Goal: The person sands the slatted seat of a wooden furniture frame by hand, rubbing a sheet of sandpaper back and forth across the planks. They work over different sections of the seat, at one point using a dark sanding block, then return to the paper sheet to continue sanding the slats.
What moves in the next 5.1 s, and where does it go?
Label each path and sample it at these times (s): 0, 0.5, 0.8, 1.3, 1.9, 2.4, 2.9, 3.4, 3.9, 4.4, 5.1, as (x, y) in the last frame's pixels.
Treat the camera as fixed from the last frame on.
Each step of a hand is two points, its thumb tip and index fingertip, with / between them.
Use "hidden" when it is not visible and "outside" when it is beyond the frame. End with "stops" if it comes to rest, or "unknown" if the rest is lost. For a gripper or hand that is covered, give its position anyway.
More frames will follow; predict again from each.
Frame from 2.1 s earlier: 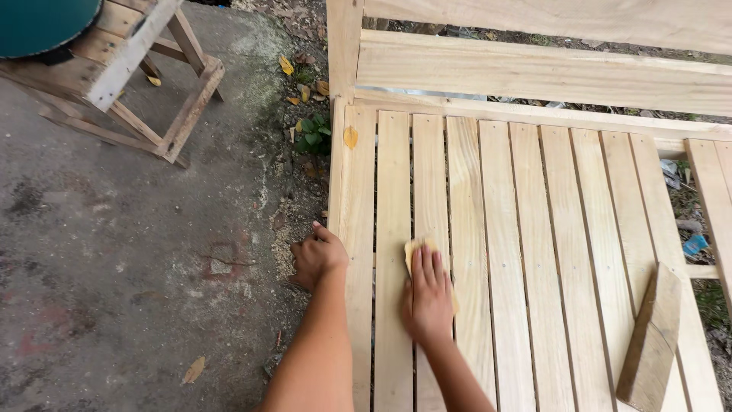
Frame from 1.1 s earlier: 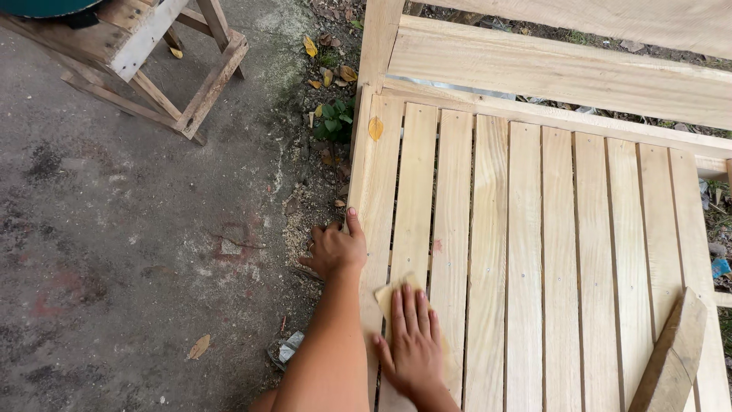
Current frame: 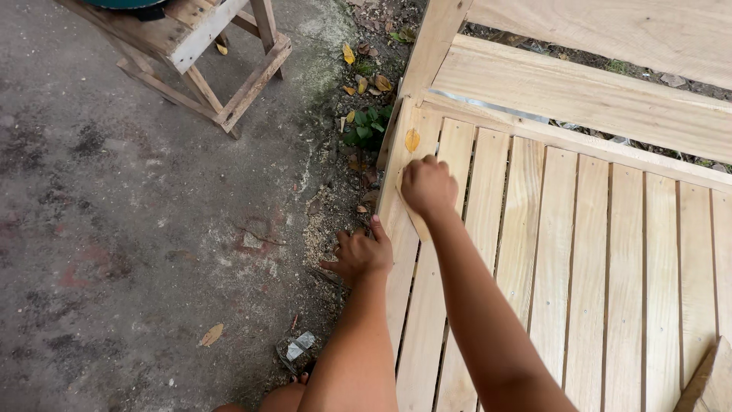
tan sandpaper sheet with black grit side: (421, 209) (421, 209) (424, 250) (427, 180) (421, 257) (408, 312) (425, 166) (407, 294) (415, 195) (415, 223) (430, 316)
small yellow leaf: (412, 141) (382, 128) (321, 206) (248, 299) stops
left hand: (374, 217)/(361, 234) (371, 228)/(360, 246) (370, 234)/(358, 250) (365, 255)/(355, 269) (366, 239)/(354, 253) stops
right hand: (408, 172)/(413, 163) (386, 131)/(396, 117) (393, 252)/(410, 217) (395, 177)/(405, 142) (389, 246)/(408, 213) (373, 309)/(396, 271) (395, 151)/(408, 118) (381, 301)/(390, 263) (387, 203)/(398, 171) (383, 229)/(398, 195) (390, 329)/(417, 289)

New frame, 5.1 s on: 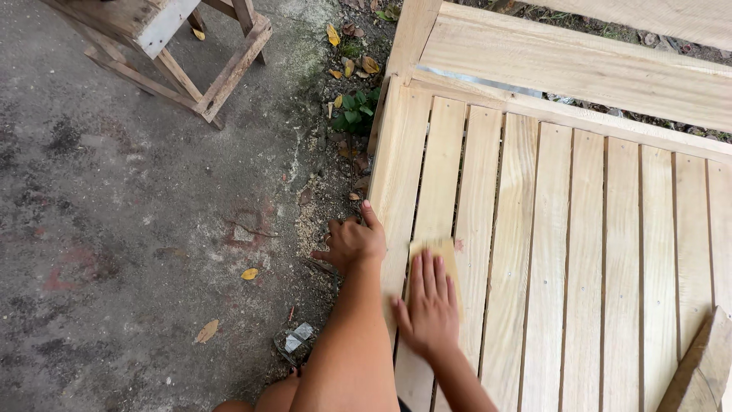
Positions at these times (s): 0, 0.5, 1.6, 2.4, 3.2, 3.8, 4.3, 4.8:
tan sandpaper sheet with black grit side: (435, 282) (437, 216) (424, 315) (422, 327) (407, 326) (411, 209) (445, 157) (424, 319)
right hand: (395, 294)/(421, 254) (395, 221)/(425, 185) (379, 328)/(413, 285) (380, 350)/(409, 303) (379, 354)/(382, 303) (382, 226)/(392, 188) (403, 160)/(433, 130) (388, 333)/(417, 291)

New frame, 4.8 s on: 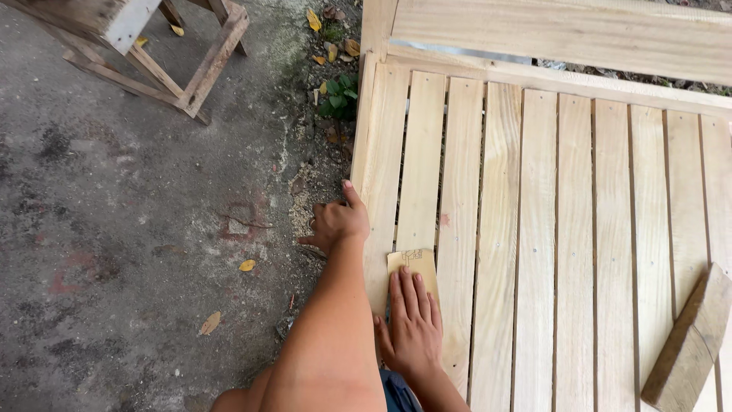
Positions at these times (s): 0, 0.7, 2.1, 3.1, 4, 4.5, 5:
tan sandpaper sheet with black grit side: (413, 294) (401, 296) (440, 204) (432, 232) (425, 274) (440, 144) (430, 223)
left hand: (347, 183)/(346, 214) (347, 183)/(346, 210) (457, 202)/(444, 167) (448, 239)/(441, 203) (439, 283)/(432, 245) (456, 154)/(451, 121) (447, 233)/(439, 197)
right hand: (379, 310)/(405, 268) (383, 283)/(407, 245) (497, 224)/(520, 199) stops

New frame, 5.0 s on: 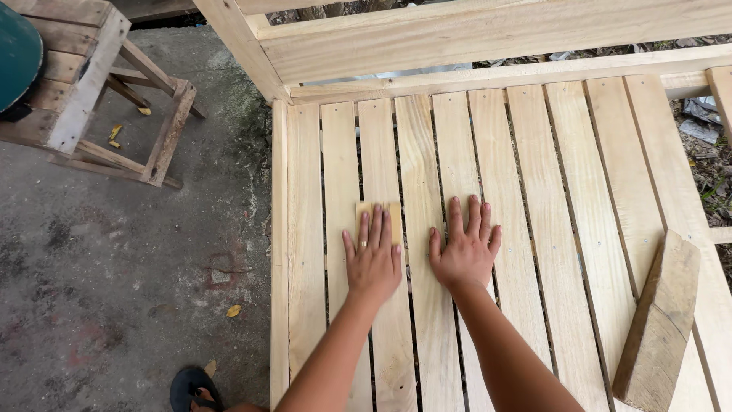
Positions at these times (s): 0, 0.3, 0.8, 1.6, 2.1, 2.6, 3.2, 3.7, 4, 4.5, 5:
tan sandpaper sheet with black grit side: (379, 239) (375, 131) (384, 311) (370, 251) (364, 152) (366, 275) (366, 129) (374, 325) (366, 184) (384, 266) (386, 180)
left hand: (397, 246)/(383, 212) (392, 137)/(381, 109) (400, 319)/(389, 281) (387, 263)/(374, 230) (381, 157)/(369, 129) (384, 285)/(372, 252) (384, 127)/(370, 100) (395, 331)/(377, 292) (385, 186)/(371, 156) (404, 274)/(391, 239) (405, 183)/(392, 153)

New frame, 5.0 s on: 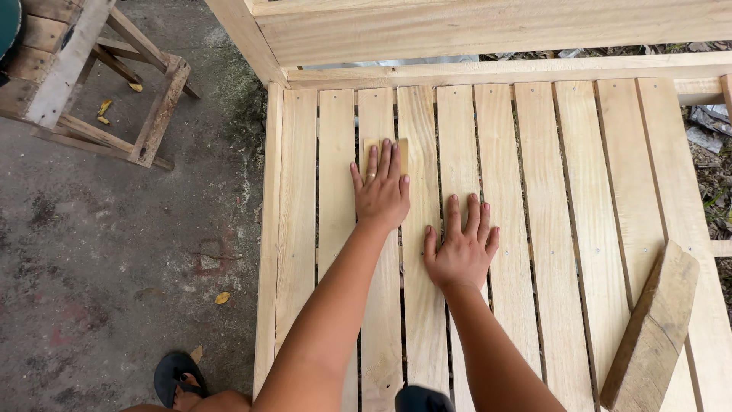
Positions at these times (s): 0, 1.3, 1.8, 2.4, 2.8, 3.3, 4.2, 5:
tan sandpaper sheet with black grit side: (385, 174) (396, 199) (356, 249) (352, 250) (352, 250) (355, 248) (367, 249) (374, 252)
left hand: (405, 178)/(393, 146) (415, 202)/(403, 168) (376, 251)/(361, 216) (389, 199)/(388, 197) (391, 192)/(388, 191) (342, 206)/(336, 207) (363, 212)/(361, 206) (334, 229)/(321, 200)

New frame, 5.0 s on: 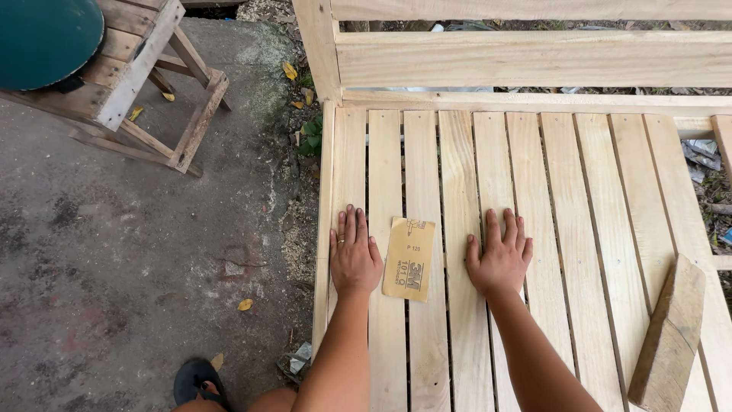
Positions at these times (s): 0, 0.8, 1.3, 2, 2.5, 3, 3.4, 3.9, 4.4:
tan sandpaper sheet with black grit side: (408, 260) (421, 258) (446, 245) (428, 198) (422, 187) (420, 183) (421, 200) (417, 166) (415, 150)
right hand: (474, 236)/(493, 211) (410, 271)/(408, 227) (433, 246)/(449, 203) (434, 202)/(436, 188) (425, 178)/(427, 176) (420, 169)/(422, 165) (418, 185)/(420, 184) (413, 155)/(414, 148) (413, 135)/(411, 126)

